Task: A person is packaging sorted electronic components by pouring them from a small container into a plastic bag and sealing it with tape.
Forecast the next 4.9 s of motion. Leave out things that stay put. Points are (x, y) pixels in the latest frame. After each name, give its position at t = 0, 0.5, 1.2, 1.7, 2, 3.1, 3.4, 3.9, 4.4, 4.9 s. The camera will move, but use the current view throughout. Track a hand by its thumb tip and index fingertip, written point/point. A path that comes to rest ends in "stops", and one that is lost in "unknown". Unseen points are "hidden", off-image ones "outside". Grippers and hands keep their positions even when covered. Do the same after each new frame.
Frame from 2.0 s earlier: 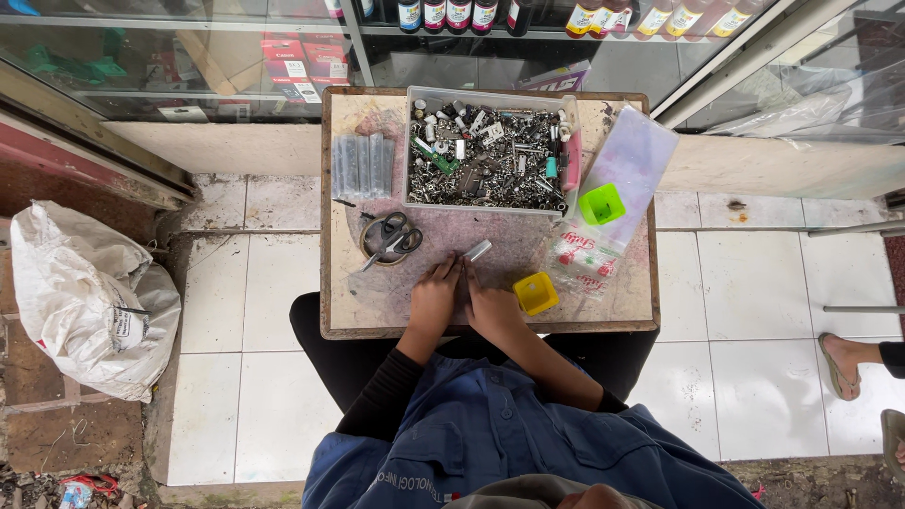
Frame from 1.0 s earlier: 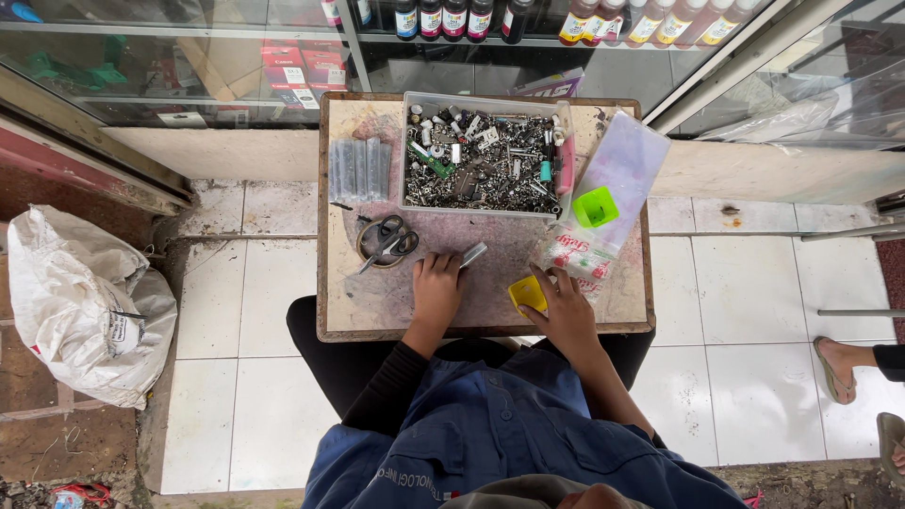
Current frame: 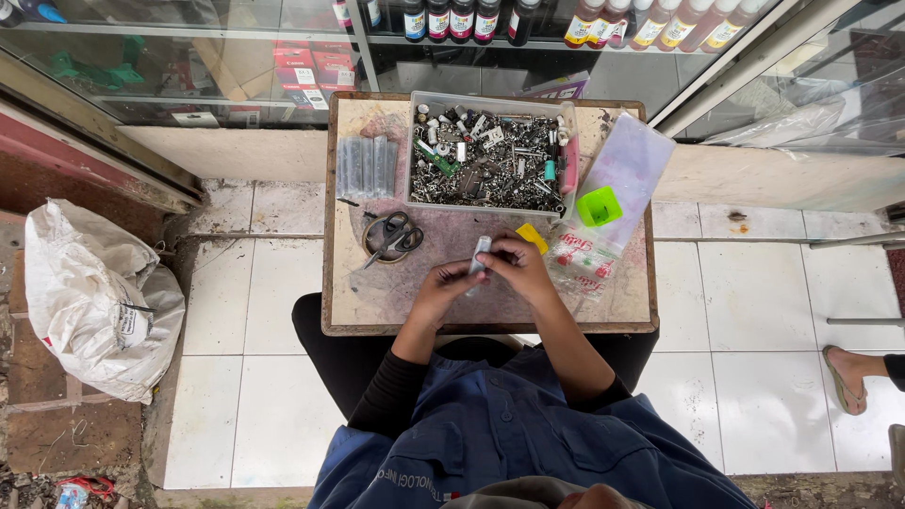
small rolled clear plastic packet: (478, 263) (475, 254) (353, 161) hidden hidden hidden hidden hidden hidden hidden
small yellow square cup: (530, 240) (530, 240) (530, 240) (530, 240) (530, 240) (530, 240) (530, 240) (530, 240) (530, 240) (509, 249)
left hand: (488, 274)/(486, 263) (474, 274)/(471, 265) (369, 160)/(362, 160) (372, 161)/(363, 168) (398, 161)/(381, 135) (378, 161)/(353, 138) (378, 161)/(367, 134) (401, 256)/(385, 228) (412, 276)/(408, 256) (417, 284)/(419, 267)
right hand: (477, 257)/(483, 253) (476, 246)/(478, 244) (526, 304)/(513, 298) (519, 306)/(504, 303) (517, 306)/(501, 304) (513, 307)/(498, 304) (513, 310)/(498, 310) (588, 268)/(587, 258) (558, 289)/(565, 287) (516, 269)/(529, 236)

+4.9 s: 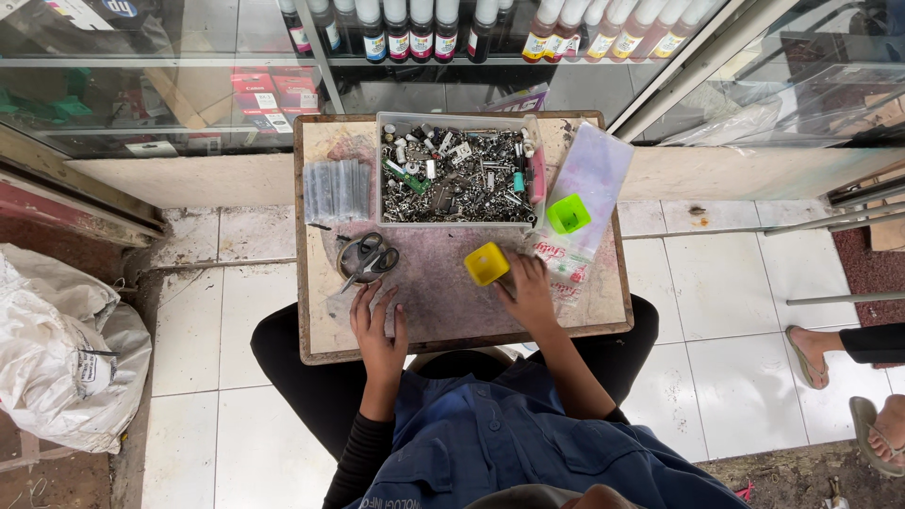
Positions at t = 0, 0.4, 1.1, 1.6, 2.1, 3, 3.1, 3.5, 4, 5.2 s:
small yellow square cup: (486, 263) (461, 269) stops
clump of small metal parts: hidden hidden (486, 211) (454, 270) (454, 272) (446, 272) (446, 273) (449, 279) (445, 278) (436, 279)
left hand: (397, 305)/(398, 288) (449, 309)/(430, 282) (476, 297)/(457, 244) (445, 272)/(444, 266) (445, 272)/(444, 268) (439, 277)/(437, 270) (439, 279)/(437, 272) (445, 282)/(442, 276) (437, 281)/(435, 274) (428, 280)/(430, 278)
right hand: (495, 281)/(505, 248) (473, 212)/(466, 207) (477, 201)/(476, 195) (459, 266)/(455, 244) (462, 270)/(458, 253) (457, 273)/(452, 262) (457, 275)/(455, 266) (459, 273)/(454, 268) (472, 251)/(468, 246) (448, 277)/(446, 267)

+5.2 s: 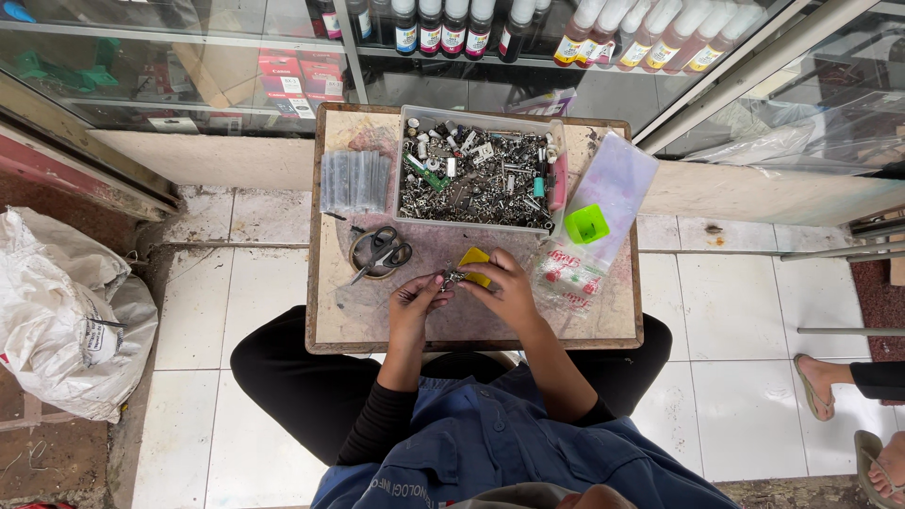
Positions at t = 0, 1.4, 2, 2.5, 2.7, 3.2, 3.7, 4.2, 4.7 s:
right hand: (463, 276)/(461, 266) (509, 257)/(495, 251) (456, 282)/(459, 261) (463, 273)/(460, 270) (460, 272)/(462, 271) (462, 273)/(462, 268) (459, 278)/(462, 273) (516, 247)/(496, 241) (486, 261)/(467, 254)

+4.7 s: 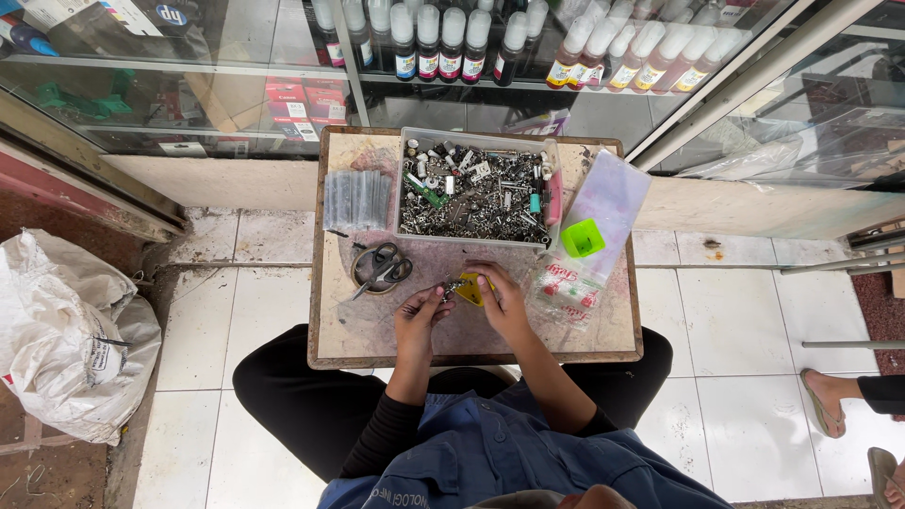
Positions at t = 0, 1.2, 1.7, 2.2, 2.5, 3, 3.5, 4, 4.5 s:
right hand: (484, 275)/(465, 268) (464, 298)/(471, 296) (474, 286)/(479, 282) (468, 283)/(470, 285) (496, 265)/(492, 263) (474, 275)/(467, 270) (467, 287)/(468, 285) (484, 276)/(487, 273) (510, 269)/(494, 261)

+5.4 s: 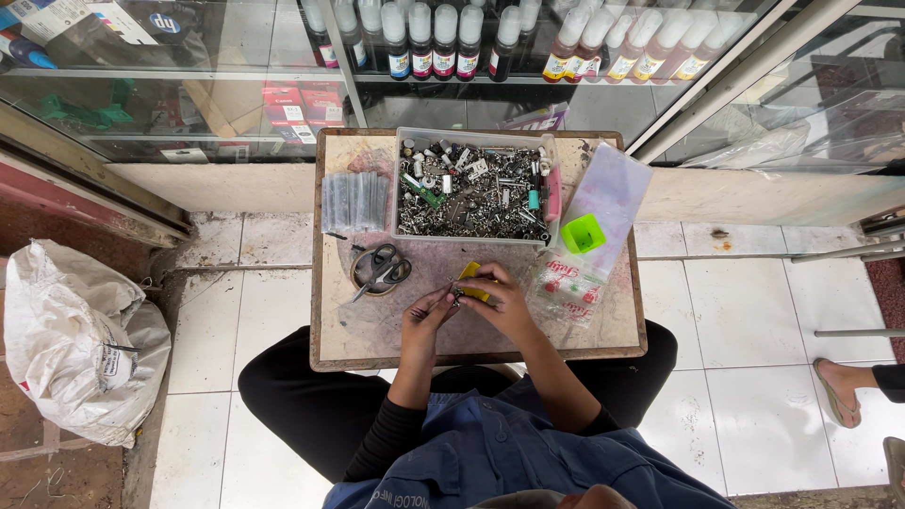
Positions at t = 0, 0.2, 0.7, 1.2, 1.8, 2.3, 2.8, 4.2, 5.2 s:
left hand: (453, 294)/(451, 286) (459, 298)/(456, 292) (467, 305)/(464, 298) (463, 303)/(461, 296) (453, 296)/(449, 286) (467, 303)/(459, 290) (465, 304)/(462, 299) (450, 295)/(448, 293) (451, 292)/(450, 289)
right hand: (462, 296)/(458, 281) (465, 296)/(461, 289) (468, 301)/(472, 302) (502, 263)/(507, 267) (515, 257)/(479, 255) (463, 290)/(472, 293) (465, 296)/(471, 296) (517, 261)/(502, 253) (459, 299)/(457, 297)

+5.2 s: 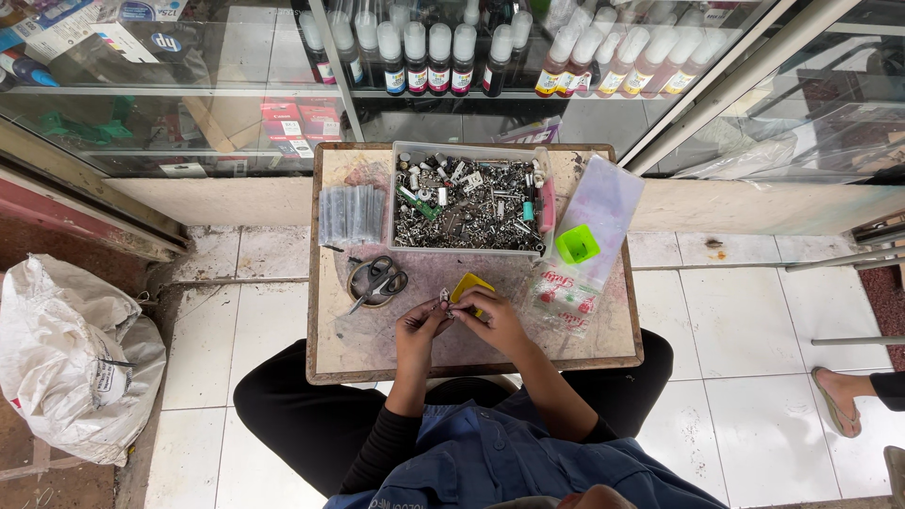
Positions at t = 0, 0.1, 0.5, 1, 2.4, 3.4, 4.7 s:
right hand: (454, 309)/(452, 307) (453, 309)/(448, 304) (456, 307)/(460, 303) (464, 299)/(464, 283) (462, 306)/(465, 287) (517, 264)/(482, 254) (530, 262)/(481, 250)

